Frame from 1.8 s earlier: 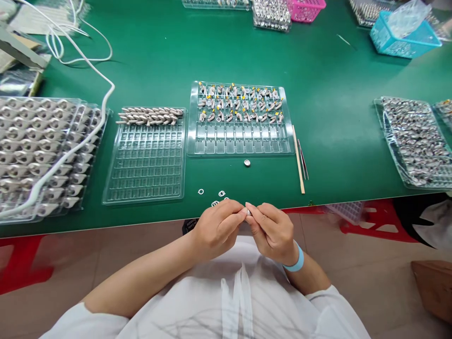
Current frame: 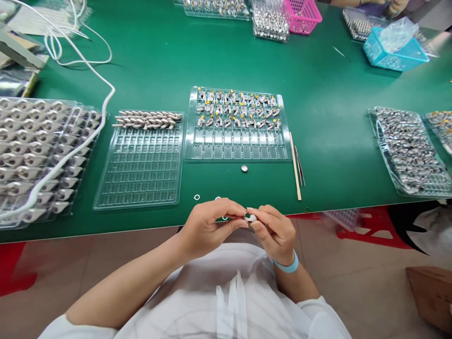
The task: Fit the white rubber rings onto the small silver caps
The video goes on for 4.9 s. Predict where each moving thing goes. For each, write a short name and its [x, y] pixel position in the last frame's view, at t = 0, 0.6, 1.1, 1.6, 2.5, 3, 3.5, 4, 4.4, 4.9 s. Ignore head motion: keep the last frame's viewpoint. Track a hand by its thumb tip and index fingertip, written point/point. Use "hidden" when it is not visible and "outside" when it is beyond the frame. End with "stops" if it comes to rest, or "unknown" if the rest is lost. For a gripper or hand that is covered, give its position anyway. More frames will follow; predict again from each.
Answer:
silver shell with round cap: [251, 218] [247, 221] [249, 220] [250, 216] [247, 222] [246, 222] [246, 218] [245, 222] [245, 224] [242, 219]
left hand: [245, 221]/[245, 220] [251, 224]/[246, 220] [250, 221]/[245, 219] [240, 221]/[249, 218] [238, 222]/[248, 225] [236, 223]/[246, 224] [236, 221]/[248, 221] [233, 224]/[247, 223] stops
right hand: [256, 223]/[249, 210] [253, 228]/[247, 210] [254, 225]/[246, 212] [253, 222]/[245, 210] [251, 227]/[245, 212] [251, 226]/[245, 214] [251, 224]/[243, 212] [247, 230]/[243, 213] stops

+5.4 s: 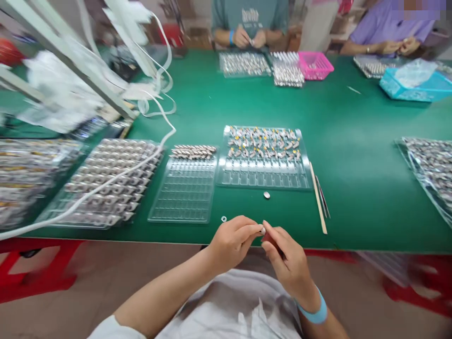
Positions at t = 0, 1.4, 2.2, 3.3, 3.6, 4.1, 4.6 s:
silver shell with round cap: [262, 230] hidden [215, 156] stops
silver shell with yellow tab: hidden [227, 152] [268, 222] [275, 247] [278, 241] [278, 241] [281, 248]
left hand: [257, 232]/[264, 231] [227, 152]/[224, 153] [268, 223]/[260, 225] [275, 244]/[273, 244] [270, 242]/[274, 243] [269, 239]/[276, 239] [274, 243]/[270, 241]
right hand: [268, 244]/[263, 224] [279, 231]/[271, 222] [286, 237]/[282, 219] [284, 258]/[280, 259] [279, 264]/[284, 235] [276, 245]/[276, 241] [277, 250]/[275, 250]

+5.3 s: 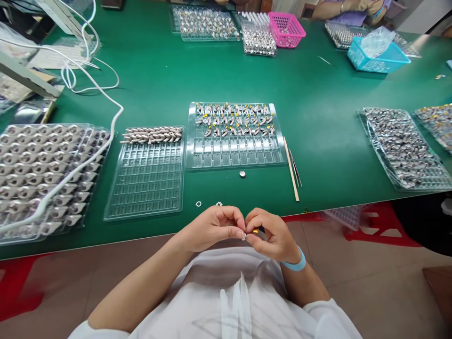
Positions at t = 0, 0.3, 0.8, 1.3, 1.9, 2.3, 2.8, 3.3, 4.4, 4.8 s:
silver shell with yellow tab: [250, 233] [250, 234] [251, 232] [247, 237] [247, 238] [247, 239] [260, 219] [266, 217] [256, 219] [251, 218]
small round silver cap: [242, 173] [242, 173] [242, 173] [242, 173] [242, 173] [242, 173] [242, 173] [242, 174] [246, 204] [244, 200]
white rubber ring: [244, 236] [243, 238] [243, 231] [239, 239] [238, 239] [239, 237] [221, 187] hidden [224, 187] [224, 187]
left hand: [247, 234]/[243, 232] [246, 233]/[241, 235] [238, 225]/[235, 230] [242, 233]/[238, 234] [240, 230]/[236, 239] [235, 229]/[234, 237] [219, 203]/[210, 207] [242, 177]/[241, 176] [249, 211]/[247, 205] [243, 204]/[243, 198]
right hand: [248, 237]/[249, 238] [248, 237]/[249, 239] [248, 235]/[248, 238] [245, 239]/[245, 243] [245, 240]/[245, 243] [245, 239]/[244, 244] [259, 220]/[259, 223] [265, 219]/[265, 221] [256, 220]/[255, 224] [251, 220]/[248, 219]

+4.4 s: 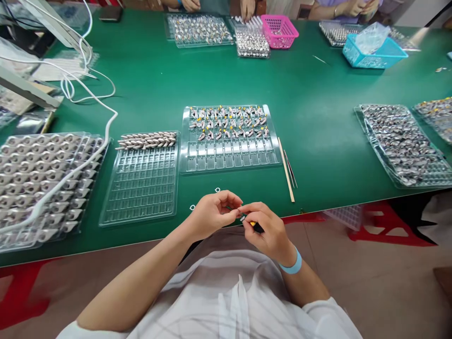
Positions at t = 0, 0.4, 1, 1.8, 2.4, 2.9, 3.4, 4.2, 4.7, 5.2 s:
silver shell with yellow tab: [248, 221] [243, 220] [240, 225] [244, 212] [244, 214] [244, 214] [245, 215] [253, 219] [252, 223] [249, 218]
small round silver cap: [238, 207] [234, 202] [229, 204] [234, 213] [234, 214] [234, 216] [236, 220] [234, 217] stops
left hand: [241, 214]/[239, 207] [235, 207]/[235, 201] [231, 208]/[235, 203] [233, 218]/[243, 210] [235, 218]/[242, 214] [236, 220]/[243, 217] [239, 225]/[242, 221] [236, 224]/[238, 217] stops
right hand: [248, 223]/[246, 227] [243, 223]/[239, 222] [240, 229]/[236, 230] [243, 215]/[243, 220] [243, 217]/[243, 222] [242, 218]/[243, 223] [242, 219]/[245, 223] [252, 220]/[252, 225] [251, 224]/[249, 228] [249, 219]/[248, 223]

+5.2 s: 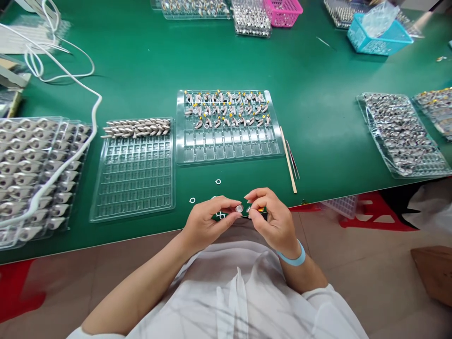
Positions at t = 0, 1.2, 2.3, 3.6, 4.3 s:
silver shell with yellow tab: [254, 210] [254, 216] [246, 218] [243, 217] [247, 208]
right hand: [254, 211]/[253, 216] [254, 218]/[251, 221] [248, 217]/[244, 217] [246, 216]/[242, 217] [250, 206]/[240, 197]

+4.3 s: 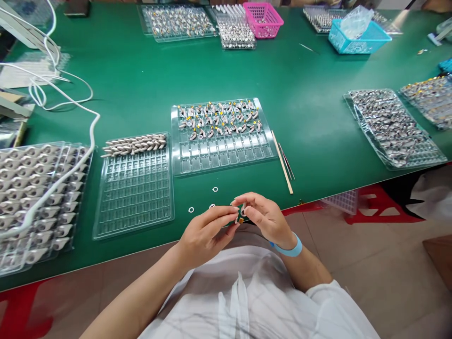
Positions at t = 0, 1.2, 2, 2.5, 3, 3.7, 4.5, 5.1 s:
silver shell with yellow tab: [243, 213] [253, 217] [250, 213] [248, 214] [246, 212] [244, 214] stops
left hand: [234, 223]/[239, 218] [235, 221]/[239, 216] [238, 220]/[242, 213] [237, 221]/[242, 213] [238, 216]/[239, 213] stops
right hand: [245, 211]/[236, 203] [246, 215]/[249, 219] [243, 215]/[246, 218] [242, 216]/[245, 219] [243, 211]/[243, 207] [243, 215]/[242, 210] [244, 213]/[243, 209] [244, 215]/[242, 216]

